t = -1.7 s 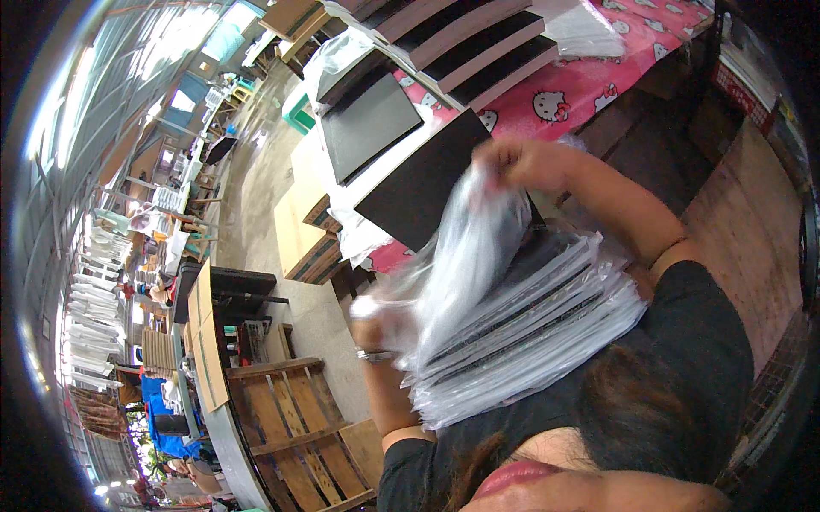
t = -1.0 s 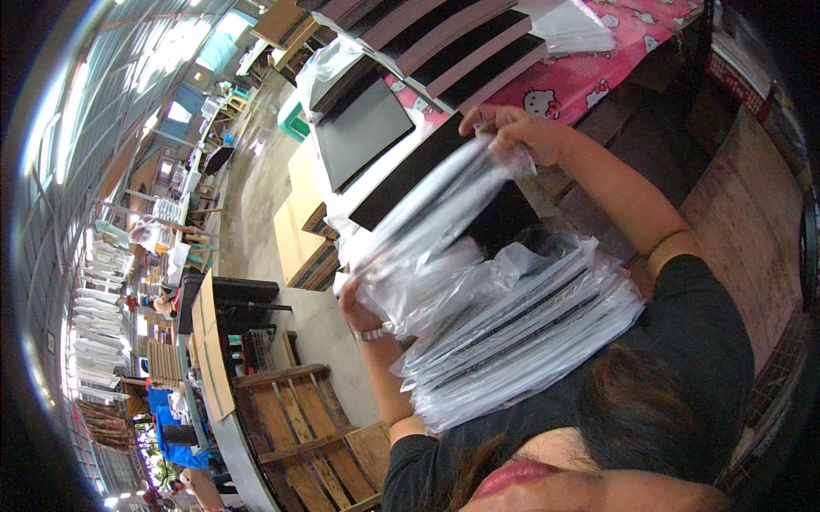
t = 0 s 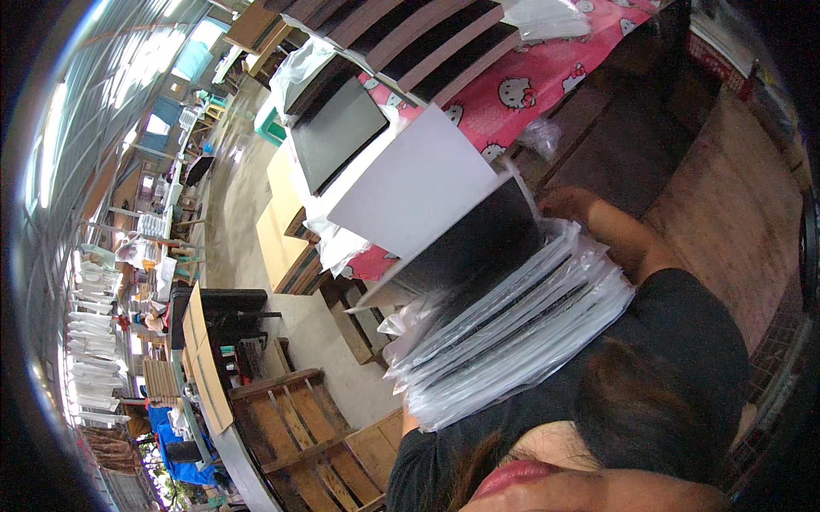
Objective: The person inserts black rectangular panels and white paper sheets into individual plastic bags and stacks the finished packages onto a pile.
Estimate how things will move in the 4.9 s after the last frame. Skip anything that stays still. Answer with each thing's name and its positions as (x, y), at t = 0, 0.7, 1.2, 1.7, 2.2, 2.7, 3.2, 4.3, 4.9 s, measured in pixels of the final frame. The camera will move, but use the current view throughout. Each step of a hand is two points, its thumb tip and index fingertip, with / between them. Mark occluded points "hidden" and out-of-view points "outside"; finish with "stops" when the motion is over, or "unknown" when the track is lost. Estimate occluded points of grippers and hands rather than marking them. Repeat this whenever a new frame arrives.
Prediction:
black rectangular panel: (455, 253) (485, 282) (485, 282) (485, 282) (485, 282) hidden hidden hidden hidden
white paper sheet: (416, 189) (416, 189) (416, 189) (416, 189) (416, 189) (416, 189) (416, 189) (446, 240) (464, 274)
clear plastic bag: (451, 256) (485, 282) (485, 282) (485, 282) (485, 282) hidden hidden hidden hidden
clear plastic bag: hidden hidden (397, 250) (414, 254) (407, 244) (413, 292) (437, 221) (432, 228) (464, 274)
bunch of clear plastic bags: (404, 326) (343, 280) (372, 277) (344, 263) (411, 268) (366, 330) (409, 301) (382, 286) (379, 275)
left hand: (429, 295)/(427, 299) (313, 258)/(312, 260) (383, 225)/(380, 194) (408, 222)/(406, 187) (391, 223)/(383, 216) (357, 316)/(363, 295) (392, 314)/(402, 298) (358, 276)/(344, 266) (424, 297)/(419, 296)
right hand: (541, 220)/(534, 214) (395, 243)/(367, 216) (402, 190)/(402, 181) (407, 176)/(408, 179) (390, 184)/(391, 189) (474, 237)/(479, 243) (450, 156)/(444, 156) (478, 153)/(461, 143) (523, 203)/(522, 201)

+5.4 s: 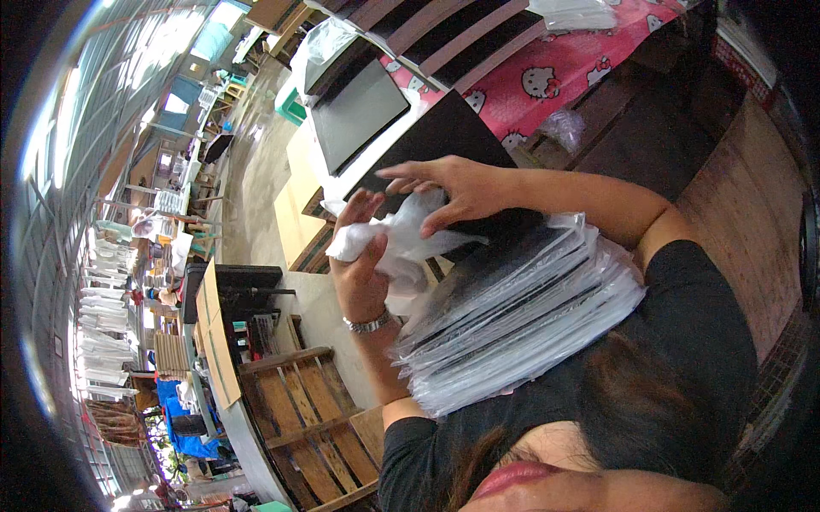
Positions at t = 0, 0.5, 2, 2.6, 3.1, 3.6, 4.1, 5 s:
black rectangular panel: (455, 173) (455, 173) (455, 173) (458, 188) (473, 218) (484, 256) (505, 262) (505, 262)
clear plastic bag: hidden (418, 221) (454, 191) (418, 186) (448, 209) (480, 255) (505, 262) (505, 262)
bunch of clear plastic bags: (391, 243) (398, 236) (436, 276) (407, 250) (405, 279) (391, 289) (358, 285) (389, 256)
left hand: (385, 238)/(363, 199) (383, 206)/(378, 196) (378, 275)/(392, 255) (344, 228)/(349, 223) (369, 256)/(371, 257) (438, 311)/(434, 306) (352, 264)/(335, 240) (351, 215)/(347, 213)
right hand: (430, 235)/(397, 193) (400, 192)/(400, 187) (477, 122)/(463, 124) (473, 108)/(446, 89) (508, 149)/(488, 134) (556, 208)/(552, 207) (375, 211)/(345, 170) (369, 201)/(369, 189)

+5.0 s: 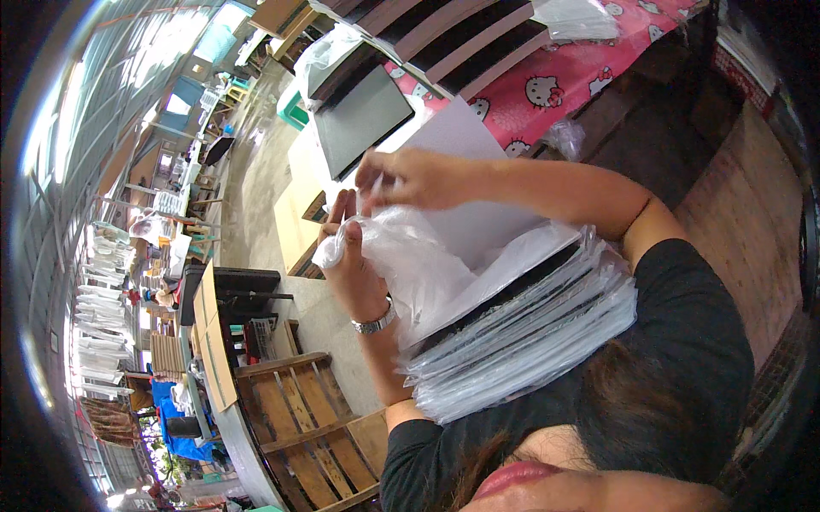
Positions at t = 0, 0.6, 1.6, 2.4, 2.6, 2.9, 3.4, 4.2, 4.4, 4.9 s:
white paper sheet: (461, 198) (461, 198) (461, 198) (459, 197) (453, 198) (458, 236) (479, 270) (495, 272) stops
clear plastic bag: (410, 256) (410, 250) (483, 214) (424, 188) (444, 205) (456, 236) (479, 270) (495, 272) stops
clear plastic bag: hidden hidden hidden hidden hidden hidden hidden (419, 234) (421, 236) (426, 251)
bunch of clear plastic bags: (391, 262) (397, 268) (447, 282) (404, 259) (412, 257) (396, 291) (394, 276) (389, 240) (392, 238) (391, 282)
left hand: (354, 220)/(350, 218) (370, 226)/(354, 243) (393, 290)/(406, 281) (361, 226)/(347, 213) (382, 242)/(356, 220) (376, 265)/(379, 257) (445, 288)/(443, 289) (380, 206)/(379, 197) (381, 208)/(380, 206) (378, 275)/(389, 263)
right hand: (371, 206)/(372, 195) (384, 180)/(388, 180) (459, 127)/(460, 139) (472, 123)/(449, 94) (491, 134)/(466, 105) (512, 166)/(496, 161) (545, 199)/(544, 195) (388, 199)/(396, 190) (391, 195)/(406, 187) (459, 207)/(463, 214)

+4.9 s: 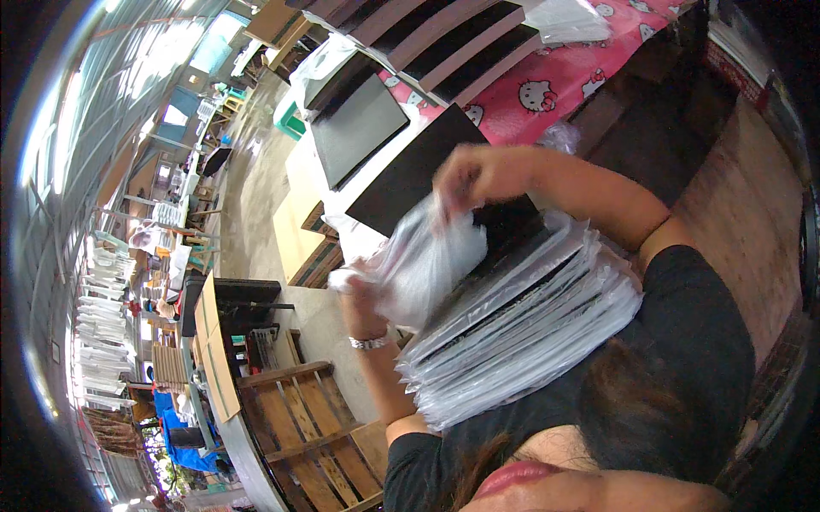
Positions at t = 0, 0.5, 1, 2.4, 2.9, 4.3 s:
black rectangular panel: (429, 179) (429, 179) (460, 197) (497, 270) stops
clear plastic bag: (423, 256) (440, 230) (420, 190) (497, 270) stops
clear plastic bag: hidden hidden hidden hidden (434, 250) (482, 213)
bunch of clear plastic bags: (391, 288) (410, 296) (415, 263) (400, 291) (397, 264) (437, 297)
left hand: (378, 281)/(389, 270) (397, 297)/(407, 278) (346, 244)/(352, 235) (386, 280)/(373, 259) (371, 223)/(364, 216) (396, 299)/(407, 288)
right hand: (454, 214)/(458, 221) (478, 178)/(474, 178) (471, 136)/(447, 113) (436, 217)/(421, 192) (384, 211)/(395, 204) (489, 127)/(475, 125)

